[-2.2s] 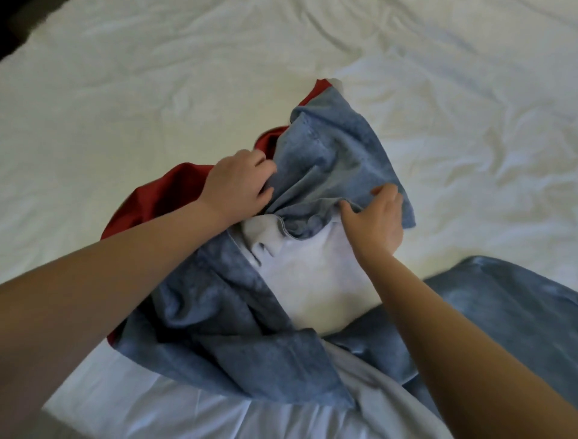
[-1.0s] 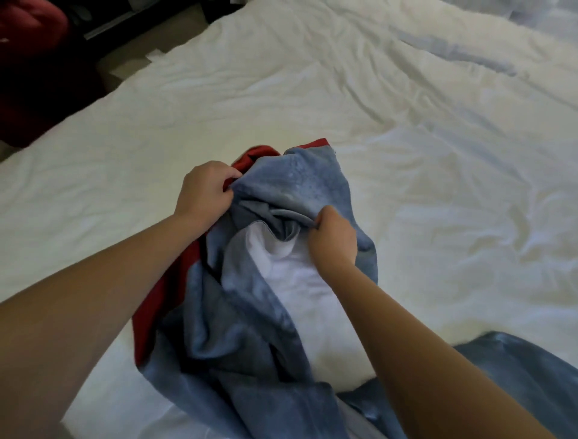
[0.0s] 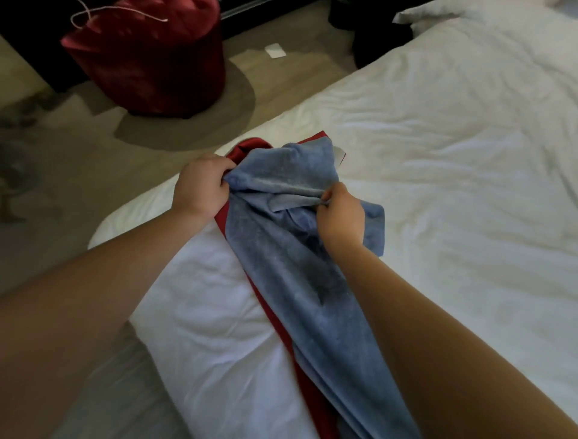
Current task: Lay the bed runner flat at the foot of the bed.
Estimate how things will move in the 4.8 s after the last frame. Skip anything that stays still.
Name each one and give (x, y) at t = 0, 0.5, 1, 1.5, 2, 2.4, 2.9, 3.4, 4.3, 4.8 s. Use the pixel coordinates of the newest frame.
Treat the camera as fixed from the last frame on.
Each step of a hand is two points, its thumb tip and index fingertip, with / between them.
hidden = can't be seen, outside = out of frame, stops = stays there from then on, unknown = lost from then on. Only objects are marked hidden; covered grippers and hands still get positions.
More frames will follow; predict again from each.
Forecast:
blue-gray bed runner with red stripe: (312, 299) (263, 268) (297, 301) (297, 301) outside outside outside outside outside outside
left hand: (221, 178)/(233, 177) (168, 182)/(171, 184) (292, 202)/(291, 176) (533, 366)/(518, 327) outside outside outside outside outside (409, 394)/(410, 388)
right hand: (324, 202)/(323, 204) (269, 171)/(267, 167) (327, 216)/(333, 197) (564, 395)/(569, 363) outside outside outside outside outside outside

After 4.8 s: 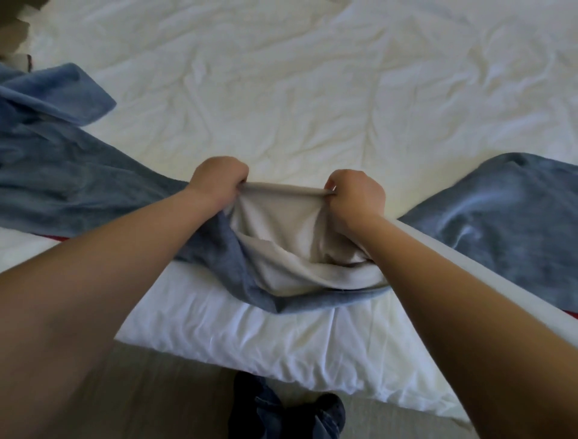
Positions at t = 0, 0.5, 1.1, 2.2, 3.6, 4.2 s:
blue-gray bed runner with red stripe: (289, 240) (305, 219) (267, 259) (292, 139) (316, 183) (336, 199)
left hand: (231, 181)/(236, 181) (249, 154)/(253, 153) (209, 294)/(205, 288) (237, 111)/(242, 102) (286, 104)/(284, 108) (340, 119)/(354, 113)
right hand: (344, 194)/(330, 190) (355, 188)/(345, 183) (289, 311)/(294, 306) (325, 126)/(334, 124) (340, 109)/(338, 106) (374, 153)/(367, 154)

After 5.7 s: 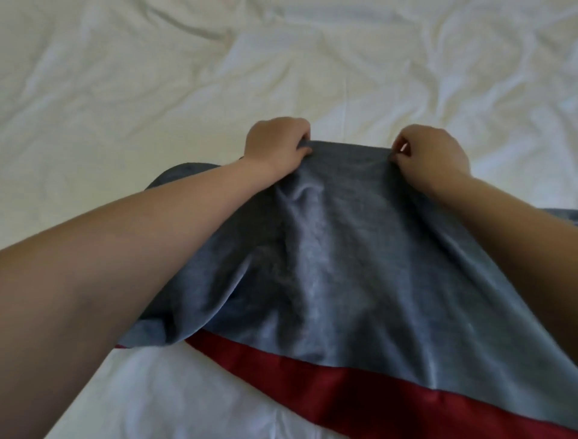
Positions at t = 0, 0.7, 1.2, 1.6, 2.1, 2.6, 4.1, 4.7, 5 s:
blue-gray bed runner with red stripe: (352, 272) (386, 286) (380, 279) (380, 282) (380, 282) (347, 278) (140, 296) (156, 313) (163, 328)
left hand: (310, 145)/(303, 141) (391, 167)/(388, 167) (384, 152)/(384, 152) (371, 152)/(370, 155) (363, 156)/(347, 159) (275, 158)/(269, 152) (78, 310)/(71, 304) (97, 298)/(92, 280) (100, 312)/(99, 302)
right hand: (396, 152)/(392, 152) (485, 234)/(475, 225) (541, 169)/(526, 173) (561, 218)/(557, 215) (539, 190)/(530, 178) (389, 162)/(385, 159) (124, 370)/(128, 351) (169, 380)/(163, 373) (163, 427)/(156, 416)

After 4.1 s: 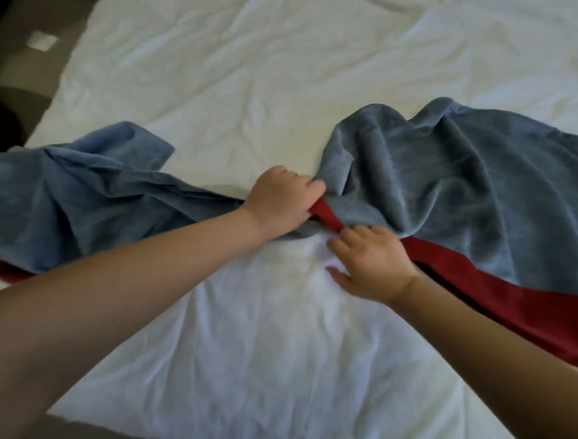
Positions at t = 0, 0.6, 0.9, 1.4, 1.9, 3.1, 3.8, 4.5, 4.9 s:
blue-gray bed runner with red stripe: (379, 195) (370, 219) (376, 233) (356, 243) (341, 220) (286, 155) (233, 110) (235, 200) (247, 199)
left hand: (311, 203)/(304, 197) (312, 201)/(296, 189) (304, 217)/(303, 209) (279, 216)/(277, 216) (252, 188)/(245, 180) (213, 106)/(218, 105) (130, 168)/(137, 153) (141, 312)/(124, 312) (126, 278)/(134, 236)
right hand: (332, 266)/(342, 249) (368, 284)/(362, 276) (365, 321)/(357, 312) (328, 181)/(311, 165) (343, 154)/(331, 149) (286, 81)/(279, 78) (145, 149)/(166, 130) (221, 279)/(225, 260) (147, 264)/(160, 217)

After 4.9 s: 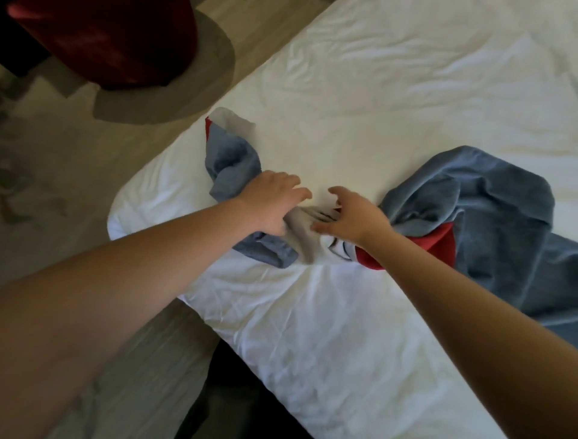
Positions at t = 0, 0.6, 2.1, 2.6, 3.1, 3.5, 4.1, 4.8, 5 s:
blue-gray bed runner with red stripe: (415, 222) (419, 182) (298, 210) (293, 185) (299, 182) (317, 180) (278, 155) (259, 143) (245, 140)
left hand: (285, 225)/(304, 197) (303, 129)/(307, 130) (232, 140)/(249, 96) (205, 110)/(205, 116) (202, 155)/(194, 162) (198, 128)/(206, 117) (172, 92)/(173, 94) (184, 126)/(188, 126) (156, 120)/(165, 121)
right hand: (311, 225)/(328, 194) (358, 159)/(361, 154) (274, 138)/(277, 113) (303, 100)/(300, 95) (300, 130)/(310, 124) (303, 106)/(298, 100) (282, 52)/(278, 47) (246, 72)/(248, 69) (228, 57)/(229, 59)

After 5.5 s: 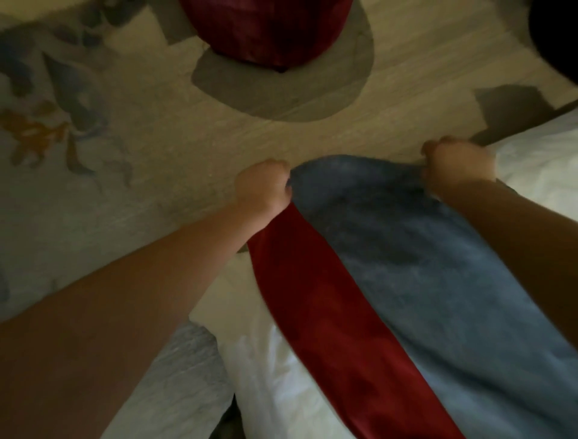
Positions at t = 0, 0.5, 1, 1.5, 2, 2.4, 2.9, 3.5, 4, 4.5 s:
blue-gray bed runner with red stripe: (415, 303) (457, 333) (476, 376) (513, 413) (525, 392) (543, 400) (542, 406) (511, 365) (500, 350) (481, 334)
left hand: (287, 177)/(285, 177) (360, 236)/(362, 234) (500, 221)/(510, 221) (563, 260)/(565, 264) outside outside outside (530, 186)/(538, 182) (536, 165)/(546, 167) (537, 151)/(543, 151)
right hand: (428, 167)/(430, 152) (491, 185)/(491, 178) outside/(576, 268) outside outside outside outside outside outside outside

